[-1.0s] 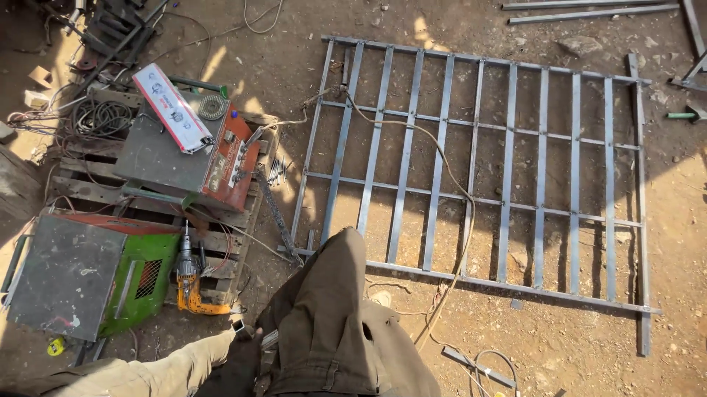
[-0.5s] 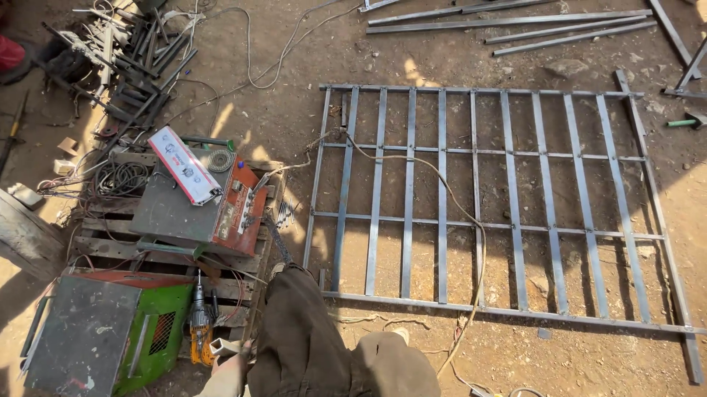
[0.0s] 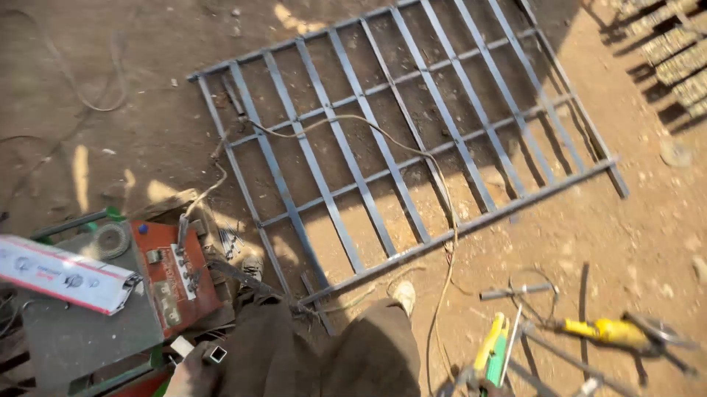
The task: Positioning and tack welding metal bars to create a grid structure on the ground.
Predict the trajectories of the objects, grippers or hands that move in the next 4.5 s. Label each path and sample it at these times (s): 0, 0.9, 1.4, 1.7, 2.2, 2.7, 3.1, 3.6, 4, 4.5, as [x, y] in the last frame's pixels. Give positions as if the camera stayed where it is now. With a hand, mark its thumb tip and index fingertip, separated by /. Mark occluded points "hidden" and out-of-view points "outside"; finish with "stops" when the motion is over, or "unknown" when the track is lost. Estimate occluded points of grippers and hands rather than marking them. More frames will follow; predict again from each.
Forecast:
T-shaped square steel tube piece: [199, 352] [339, 292] [343, 282] [341, 283] [334, 281] [319, 271] [313, 274] [312, 279] [313, 286] [313, 286]
green and yellow electrode holder with rod: hidden [375, 318] [373, 317] [373, 317] [373, 317] [373, 317] [373, 317] [373, 317] [373, 317] [383, 345]
blue-gray flat steel bar: [277, 179] [277, 179] [277, 179] [277, 179] [313, 243] [313, 246] [317, 253] [315, 248] [307, 226] [306, 215]
left hand: [221, 355]/[217, 350] [333, 311]/[332, 311] [336, 300]/[339, 294] [312, 254]/[308, 254] [308, 246]/[317, 253] [311, 246]/[317, 252] [311, 247]/[318, 253] [312, 247]/[319, 254] [310, 247]/[319, 253] [306, 246]/[319, 254]

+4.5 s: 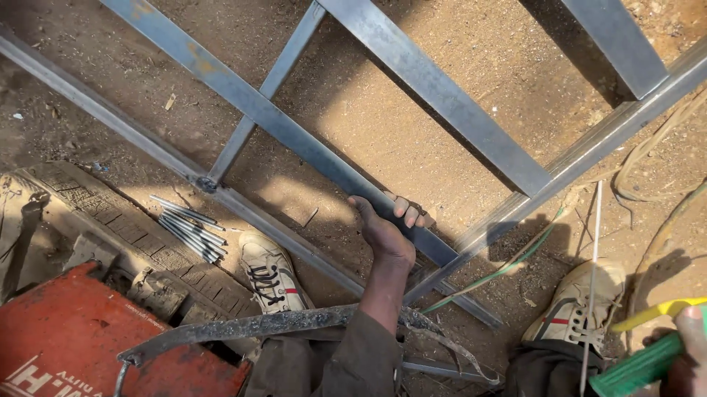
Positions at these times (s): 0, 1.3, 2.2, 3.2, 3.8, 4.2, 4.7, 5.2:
green and yellow electrode holder with rod: [661, 351] [573, 378] [571, 371] [550, 371] [548, 369] [560, 368] [613, 278] [613, 278]
blue-gray flat steel bar: [271, 119] [372, 198] [366, 196] [366, 198] [367, 199] [369, 197] [398, 216] [415, 232]
left hand: [346, 199]/[392, 206] [359, 194]/[393, 199] [357, 195]/[392, 203] [356, 195]/[393, 204] [355, 194]/[392, 202] [357, 194]/[395, 204] [363, 199]/[394, 199] [364, 205]/[363, 216]
right hand: [684, 315]/[658, 321] [553, 379]/[568, 365] [553, 381]/[571, 367] [531, 380]/[551, 374] [531, 379]/[547, 359] [546, 376]/[574, 371] [530, 291]/[546, 279] [461, 367]/[466, 362]

